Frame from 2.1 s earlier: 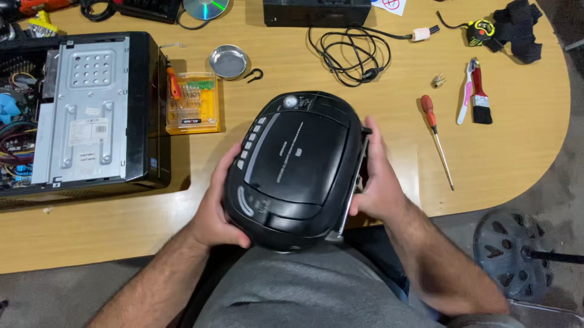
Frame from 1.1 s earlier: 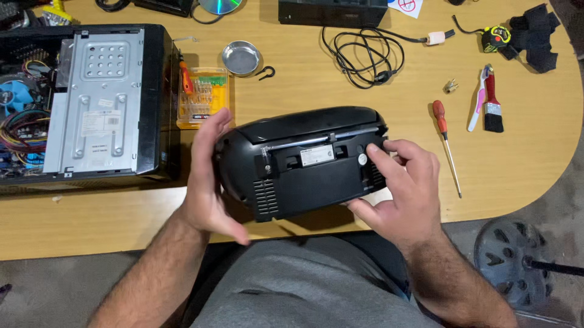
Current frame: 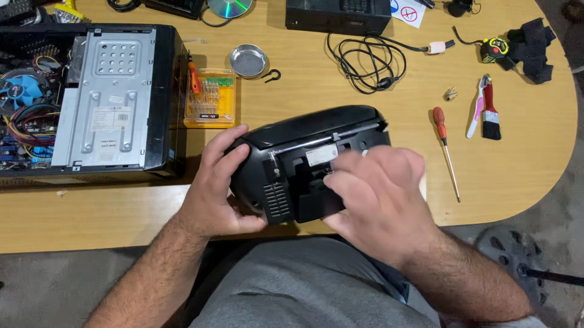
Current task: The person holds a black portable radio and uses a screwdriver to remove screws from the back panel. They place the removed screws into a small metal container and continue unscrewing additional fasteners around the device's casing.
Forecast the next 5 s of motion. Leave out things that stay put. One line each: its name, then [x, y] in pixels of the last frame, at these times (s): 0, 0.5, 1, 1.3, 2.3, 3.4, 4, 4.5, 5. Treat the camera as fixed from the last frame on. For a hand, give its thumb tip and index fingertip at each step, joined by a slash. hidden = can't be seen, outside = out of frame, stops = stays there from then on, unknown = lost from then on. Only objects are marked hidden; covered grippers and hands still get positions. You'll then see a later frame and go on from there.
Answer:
black portable radio: [306, 159] [308, 155] [306, 167] [304, 180] [310, 175] [301, 181] stops
black battery cover: [318, 200] [425, 190] [457, 96] [422, 88] [419, 97] stops
long red-handled screwdriver: [445, 148] [445, 148] [445, 148] [445, 148] [486, 140] [393, 205] [392, 208] [398, 212] [444, 196]
left hand: [270, 211]/[249, 148] [268, 214]/[233, 138] [261, 217]/[222, 144] [245, 231]/[225, 146] [249, 234]/[228, 137] [253, 236]/[219, 146] [254, 235]/[220, 146] stops
right hand: [339, 196]/[331, 184] [418, 199]/[436, 194] [467, 95]/[471, 83] [436, 88]/[436, 74] [476, 140]/[475, 108] [390, 203]/[471, 160] [386, 203]/[462, 169] [452, 214]/[462, 183] [480, 189]/[464, 191]

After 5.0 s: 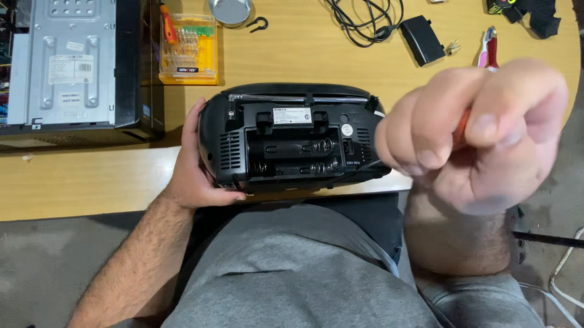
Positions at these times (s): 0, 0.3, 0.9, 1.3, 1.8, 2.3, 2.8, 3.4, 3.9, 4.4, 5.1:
black portable radio: [294, 138] [292, 138] [292, 136] [292, 138] [292, 136] [291, 136] [293, 136] [295, 134] [285, 121] [273, 124] [272, 119]
left hand: [244, 198]/[202, 100] [243, 197]/[201, 100] [242, 196]/[201, 100] [242, 196]/[202, 99] [242, 195]/[201, 99] [243, 195]/[201, 100] [242, 196]/[202, 100] [175, 191]/[134, 82] [390, 163]/[410, 149] [412, 170]/[394, 131] [398, 167]/[398, 144]
right hand: [504, 117]/[481, 125] [481, 141]/[478, 104] [479, 150]/[474, 117] [406, 147]/[481, 107] [563, 152]/[475, 115] [513, 122]/[461, 113] [527, 143]/[461, 106] [444, 140]/[445, 98] [481, 134]/[443, 115] [454, 146]/[438, 101] [441, 147]/[426, 105]

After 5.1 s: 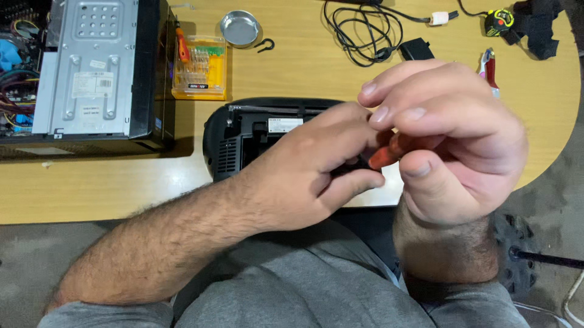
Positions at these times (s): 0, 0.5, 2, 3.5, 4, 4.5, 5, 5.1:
black portable radio: [269, 132] [266, 126] [266, 129] [290, 145] [293, 149] stops
long red-handled screwdriver: [381, 159] [382, 160] [381, 162] [421, 199] [455, 222] [466, 219] [324, 247] [335, 260]
left hand: [383, 178]/[385, 158] [380, 178]/[371, 146] [380, 182]/[370, 157] [339, 184]/[342, 183] [338, 199]/[317, 203] [172, 196]/[175, 182] [299, 272]/[305, 259] [306, 274]/[308, 262]
right hand: [416, 160]/[404, 122] [401, 161]/[413, 120] [392, 173]/[405, 107] [456, 218]/[565, 144] [558, 279]/[503, 198] [500, 213]/[468, 200] [300, 254]/[300, 243] [306, 260]/[303, 258]

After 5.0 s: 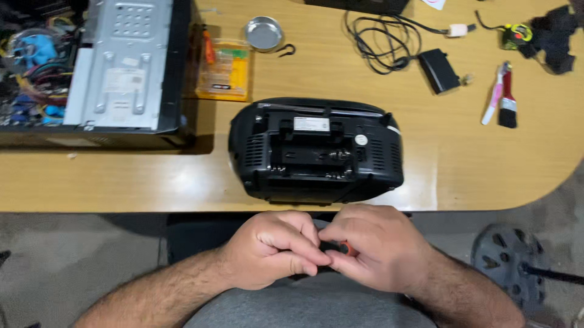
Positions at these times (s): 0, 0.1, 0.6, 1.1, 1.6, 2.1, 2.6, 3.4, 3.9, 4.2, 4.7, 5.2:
black portable radio: [316, 151] [316, 151] [316, 151] [316, 151] [316, 151] [316, 151] [316, 151] [316, 151] [311, 147] [282, 138] [254, 150] [278, 181]
long red-handled screwdriver: [343, 248] [354, 261] [394, 270] [306, 37] [340, 41] [456, 65] [514, 161] [497, 221] [340, 191] [269, 187] [249, 146] [239, 161]
small round metal container: [263, 34] [263, 34] [263, 34] [263, 34] [261, 41] [360, 70] [415, 132] [406, 128] stops
left hand: [320, 271]/[327, 258] [326, 274]/[329, 262] [277, 296]/[308, 270] [224, 200]/[225, 205] [236, 198]/[237, 198] [240, 200]/[239, 199] [233, 199]/[226, 209] [254, 216]/[219, 137] [260, 190]/[237, 152] [257, 190]/[234, 153] [255, 190]/[236, 157] [245, 183]/[264, 172]
right hand: [319, 254]/[319, 243] [326, 260]/[322, 258] [400, 276]/[407, 276] [292, 45]/[296, 46] [280, 58]/[280, 58] [383, 94]/[380, 89] [439, 150]/[430, 143] [567, 254]/[524, 235] [381, 216]/[396, 175] [262, 223]/[253, 162] [227, 163]/[228, 103] [242, 149]/[213, 96]

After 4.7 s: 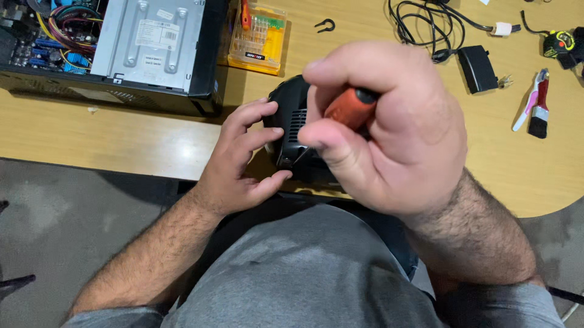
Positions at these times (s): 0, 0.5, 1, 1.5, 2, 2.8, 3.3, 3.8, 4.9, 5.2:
black portable radio: [297, 128] [329, 162] [334, 156] [351, 142] [358, 133] [350, 133] [352, 139] stops
long red-handled screwdriver: [336, 118] [320, 134] [325, 127] [341, 100] [358, 106] [342, 107] [332, 108] [344, 88] [344, 101] [347, 102]
left hand: [291, 170]/[280, 132] [303, 159]/[317, 151] [312, 155]/[310, 153] [307, 155]/[313, 160] [320, 163]/[307, 153] [318, 154]/[306, 154] [316, 150]/[299, 149] [315, 146]/[312, 154] [316, 150]/[315, 151] [319, 148]/[319, 145]
right hand: [310, 134]/[317, 67] [334, 120]/[298, 57] [356, 98]/[333, 77] [373, 102]/[351, 67] [350, 133]/[332, 90] [307, 115]/[301, 89] [345, 99]/[302, 68] [328, 102]/[307, 68] [319, 118]/[302, 51] [325, 124]/[308, 50]

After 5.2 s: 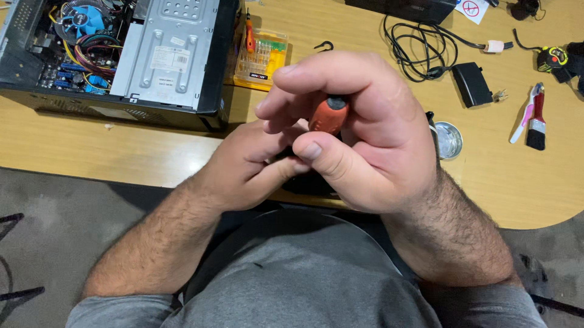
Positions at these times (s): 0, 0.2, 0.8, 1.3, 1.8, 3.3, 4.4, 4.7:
black portable radio: [338, 155] [338, 153] [344, 145] [346, 146] [332, 147] [344, 149] [345, 149] [339, 148]
long red-handled screwdriver: [323, 122] [326, 122] [321, 128] [321, 133] [336, 158] [317, 137] [314, 138] [323, 144]
left hand: [309, 162]/[310, 159] [313, 165]/[307, 165] [322, 175]/[312, 161] [318, 179]/[301, 156] [287, 179]/[298, 158] [311, 177]/[301, 150] [293, 178]/[301, 145] [277, 174]/[289, 153]
right hand: [304, 141]/[290, 80] [306, 141]/[292, 76] [308, 148]/[303, 75] [304, 147]/[300, 83] [324, 176]/[325, 96] [309, 149]/[312, 69] [309, 153]/[303, 79] [319, 156]/[319, 78]

